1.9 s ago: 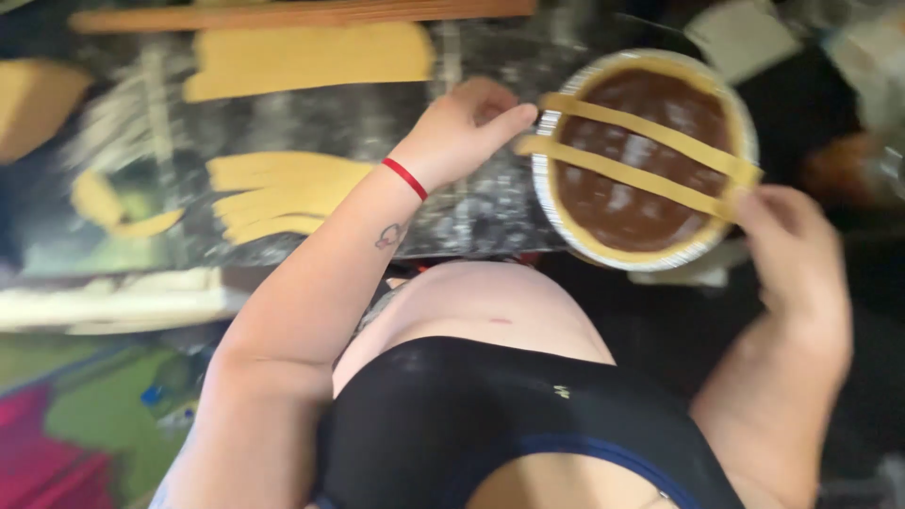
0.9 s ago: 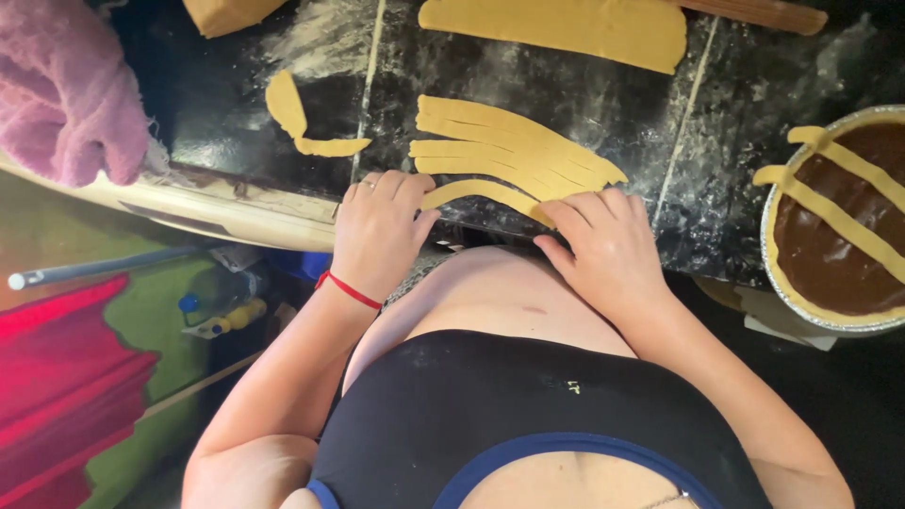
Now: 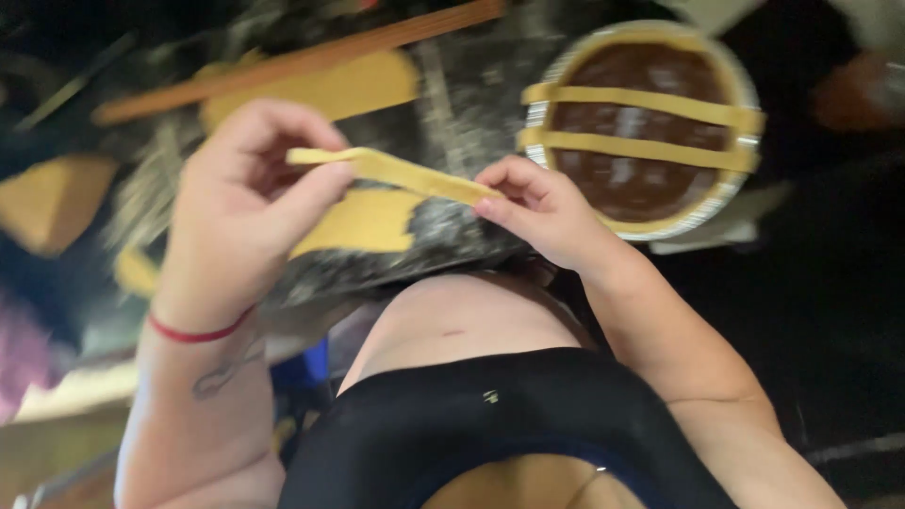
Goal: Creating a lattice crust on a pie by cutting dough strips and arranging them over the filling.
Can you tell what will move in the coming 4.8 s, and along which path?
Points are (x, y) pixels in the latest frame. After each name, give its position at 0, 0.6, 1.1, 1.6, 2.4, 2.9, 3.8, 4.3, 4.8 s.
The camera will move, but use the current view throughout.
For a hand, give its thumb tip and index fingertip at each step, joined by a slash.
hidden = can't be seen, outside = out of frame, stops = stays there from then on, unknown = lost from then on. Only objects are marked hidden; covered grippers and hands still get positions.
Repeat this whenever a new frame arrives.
dough strip: (400, 171) (648, 69) (635, 79) (631, 83) (637, 80) (638, 72) stops
dough strip: (356, 242) (356, 242) (356, 242) (356, 242) (356, 242) (356, 242) (333, 272) (628, 183) (630, 181)
left hand: (349, 170)/(337, 151) (571, 44)/(577, 43) (559, 54)/(561, 52) (567, 54)/(564, 58) (565, 17)/(554, 30) (237, 233)/(244, 234) (277, 284)/(268, 268) (532, 169)/(529, 158) (546, 162)/(545, 152)
right hand: (480, 207)/(476, 196) (740, 66)/(748, 74) (722, 76)/(737, 78) (724, 76)/(718, 86) (765, 66)/(771, 56) (443, 239)/(434, 230) (423, 265)/(425, 254) (731, 196)/(743, 189) (722, 190)/(732, 185)

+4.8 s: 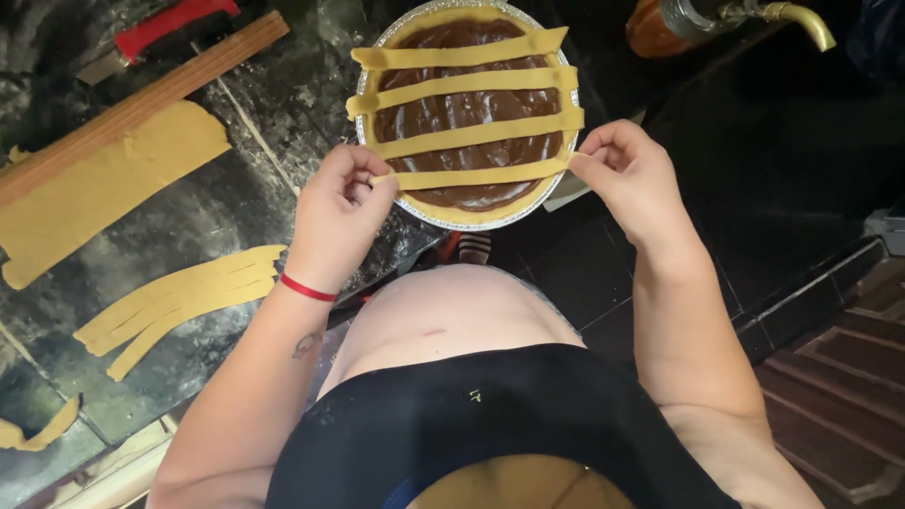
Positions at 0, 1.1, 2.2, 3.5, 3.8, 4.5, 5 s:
dough strip: (478, 177) (447, 179) (467, 171) (465, 167) (465, 169) (457, 166) (450, 172)
left hand: (388, 182)/(384, 171) (374, 189)/(374, 183) (395, 189)/(390, 177) (388, 200)/(397, 188) (388, 197)/(400, 187) (390, 197)/(395, 185) (386, 194)/(387, 176)
right hand: (570, 157)/(578, 149) (510, 88)/(503, 74) (570, 168)/(573, 162) (578, 162)/(582, 166) (561, 162)/(565, 173) (566, 160)/(569, 177) (572, 154)/(571, 170)

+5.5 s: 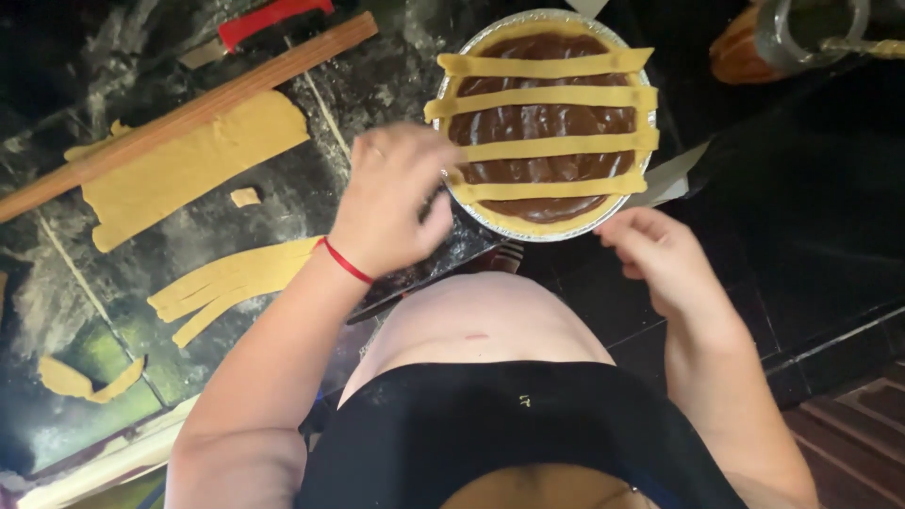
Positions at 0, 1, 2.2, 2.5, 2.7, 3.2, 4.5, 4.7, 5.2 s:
dough strip: (542, 95) (542, 95) (502, 152) (503, 149) (508, 118) (509, 116) (520, 112) (521, 120) (521, 120)
left hand: (435, 169)/(459, 162) (444, 160)/(444, 177) (406, 232)/(414, 214) (413, 237)/(423, 220) (412, 243)/(421, 226) (407, 254)/(417, 239) (397, 263)/(405, 249) (392, 265)/(399, 251) (335, 313)/(338, 298)
right hand: (605, 224)/(606, 232) (663, 96)/(651, 101) (529, 126)/(497, 149) (533, 134)/(501, 162) (557, 74)/(511, 106) (549, 69)/(508, 97) (579, 32)/(531, 47) (646, 1)/outside (733, 166)/(769, 117)

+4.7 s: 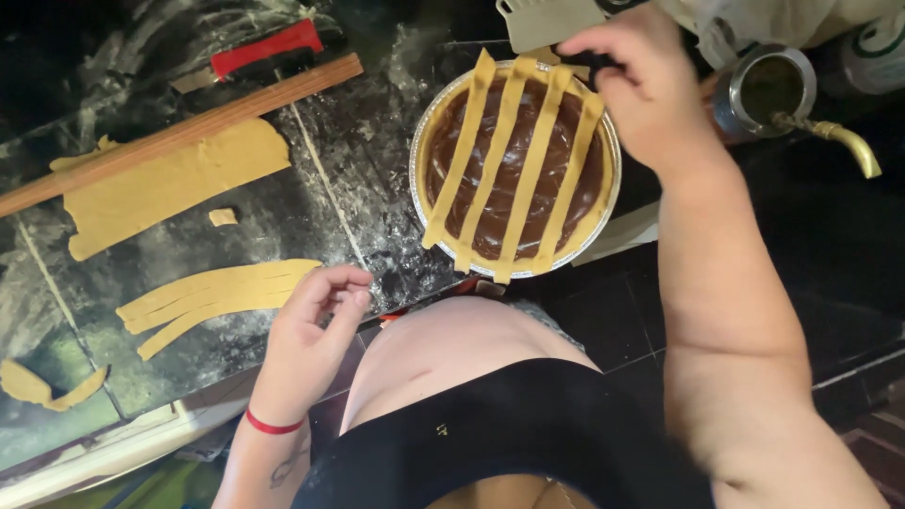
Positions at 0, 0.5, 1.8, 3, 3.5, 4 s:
mate gourd with metal straw: (756, 95) (756, 95) (749, 91) (883, 252) (868, 272) (829, 270)
left hand: (360, 295)/(369, 280) (302, 337)/(307, 322) (365, 342)/(338, 341) unknown
right hand: (612, 67)/(571, 49) (671, 233)/(698, 194) (764, 134)/(866, 16) outside outside (885, 301)/outside

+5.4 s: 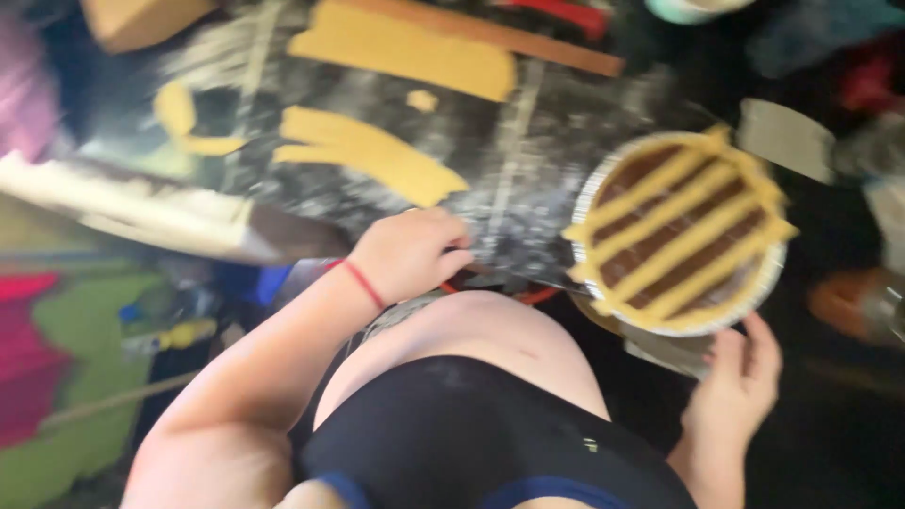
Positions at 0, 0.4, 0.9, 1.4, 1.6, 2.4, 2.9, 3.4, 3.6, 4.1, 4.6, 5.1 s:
dough strip: (382, 139) (386, 140) (393, 143) (392, 145) (408, 163) (708, 196) (685, 191) (691, 193) (682, 188) (689, 184) stops
dough strip: (376, 154) (376, 154) (376, 154) (376, 154) (376, 154) (376, 154) (376, 154) (376, 154) (376, 154) (376, 154) (372, 160) (539, 194)
left hand: (467, 254)/(452, 259) (330, 148)/(322, 131) (296, 126)/(299, 126) (315, 103)/(335, 104) (364, 100)/(378, 89) (676, 128)/(678, 129) (644, 134)/(641, 120) (641, 133)/(632, 142) (646, 92)/(624, 118) (333, 102)/(336, 89) (311, 147)/(307, 147) (479, 146)/(476, 139)
right hand: (726, 333)/(749, 313) (753, 286)/(771, 250) (454, 194)/(457, 165) (438, 198)/(436, 193) (475, 209)/(477, 207) (812, 235)/(814, 226) (777, 231)/(771, 233) (769, 235)/(763, 239) (783, 233)/(775, 232) (658, 179)/(658, 174) (429, 200)/(428, 207) (621, 254)/(627, 247)

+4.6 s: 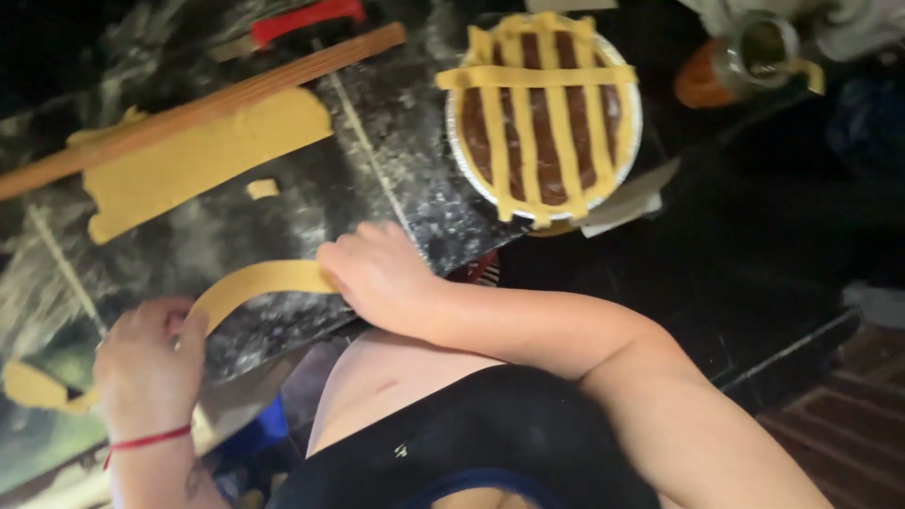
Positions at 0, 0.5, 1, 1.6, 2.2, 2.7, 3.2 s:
dough strip: (262, 274) (428, 196) (556, 113) (543, 122) (529, 129) (540, 127) (543, 119)
left hand: (196, 312)/(193, 313) (342, 209)/(334, 202) (481, 103)/(479, 101) (465, 108)/(452, 102) (459, 117)/(448, 118) (460, 94)/(459, 122) (348, 210)/(354, 204)
right hand: (341, 271)/(345, 277) (528, 194)/(528, 184) (650, 104)/(647, 103) (641, 105)/(654, 97) (622, 111)/(626, 108) (630, 97)/(624, 97) (661, 93)/(654, 92)

